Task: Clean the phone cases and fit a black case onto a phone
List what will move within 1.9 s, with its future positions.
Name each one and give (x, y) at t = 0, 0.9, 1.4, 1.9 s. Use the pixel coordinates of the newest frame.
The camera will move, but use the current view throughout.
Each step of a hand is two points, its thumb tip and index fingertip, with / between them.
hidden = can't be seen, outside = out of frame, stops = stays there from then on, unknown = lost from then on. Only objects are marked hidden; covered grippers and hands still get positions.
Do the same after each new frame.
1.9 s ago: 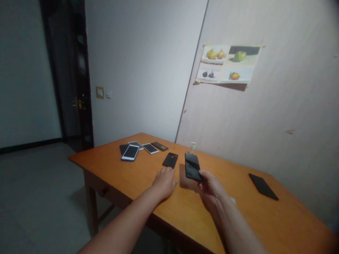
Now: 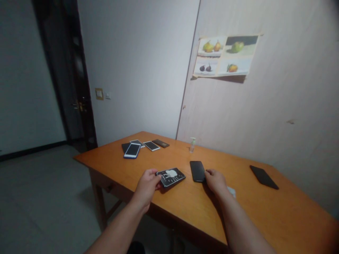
black phone case with white cartoon print: (171, 177) (194, 201) (191, 202) (190, 202)
small white cleaning wipe: (231, 192) (207, 190) (195, 197) (200, 188)
left hand: (162, 174)/(158, 172) (185, 217)/(181, 191) (184, 215)/(179, 189) (185, 217)/(179, 189)
right hand: (205, 173)/(202, 174) (213, 188)/(210, 187) (192, 211)/(188, 197) (195, 199)/(194, 188)

